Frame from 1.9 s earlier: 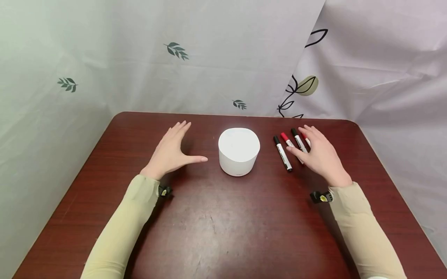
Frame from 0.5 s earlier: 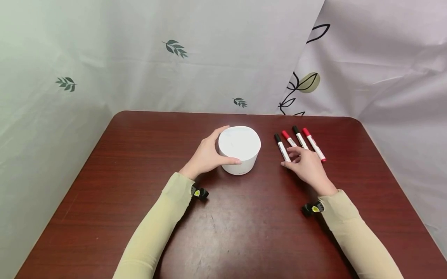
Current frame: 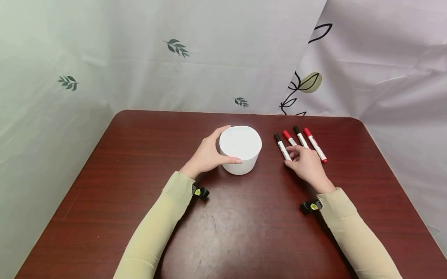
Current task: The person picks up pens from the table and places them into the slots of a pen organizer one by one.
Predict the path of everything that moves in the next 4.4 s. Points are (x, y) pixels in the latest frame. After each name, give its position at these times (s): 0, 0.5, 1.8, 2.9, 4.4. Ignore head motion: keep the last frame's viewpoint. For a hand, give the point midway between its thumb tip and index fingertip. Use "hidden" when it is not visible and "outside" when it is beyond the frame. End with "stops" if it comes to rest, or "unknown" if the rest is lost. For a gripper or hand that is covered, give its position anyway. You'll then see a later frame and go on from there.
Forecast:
black-capped marker: (284, 150) (287, 137) (273, 118) (255, 134) (227, 129)
right hand: (286, 155) (293, 140) (280, 105) (254, 126) (289, 131)

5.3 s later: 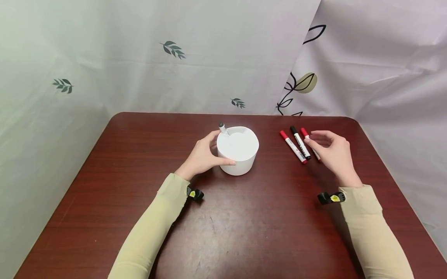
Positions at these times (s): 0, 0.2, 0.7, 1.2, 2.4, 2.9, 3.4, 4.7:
black-capped marker: (300, 143) (300, 143) (300, 143) (301, 139) (294, 124) (283, 109) (266, 121) (250, 133)
right hand: (308, 136) (307, 140) (304, 145) (306, 142) (306, 113) (294, 96) (270, 103) (251, 125)

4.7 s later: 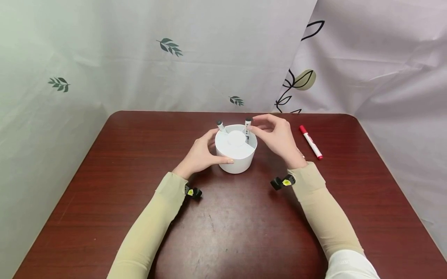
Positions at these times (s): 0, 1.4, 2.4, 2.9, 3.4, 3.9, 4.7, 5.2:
black-capped marker: (248, 131) (226, 124) stops
red-capped marker: (302, 155) (302, 155) (302, 155) (289, 144) (290, 144) (291, 141) (286, 133) (283, 133)
right hand: (249, 123) (290, 126) (297, 144) (295, 151) (295, 152) (298, 148) (297, 137) (296, 129)

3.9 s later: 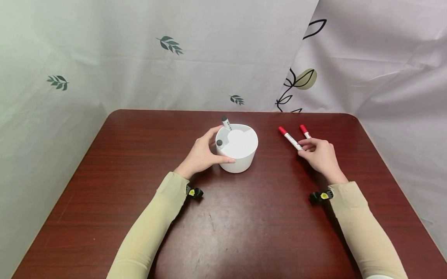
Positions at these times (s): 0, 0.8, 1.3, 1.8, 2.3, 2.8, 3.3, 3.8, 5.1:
red-capped marker: (293, 142) (289, 133) (286, 133) (284, 120) (275, 122) (261, 132) (256, 136) (252, 133) (236, 122)
right hand: (299, 148) (298, 137) (297, 129) (296, 112) (283, 110) (262, 121) (252, 129) (251, 127) (287, 126)

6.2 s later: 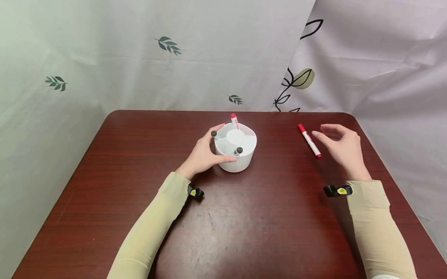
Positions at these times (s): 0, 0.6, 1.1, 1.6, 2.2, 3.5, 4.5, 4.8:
red-capped marker: (309, 140) (309, 140) (309, 141) (306, 140) (313, 136) (291, 115) (271, 129) (262, 134)
right hand: (318, 129) (320, 138) (316, 146) (312, 149) (324, 138) (311, 109) (281, 119) (269, 124)

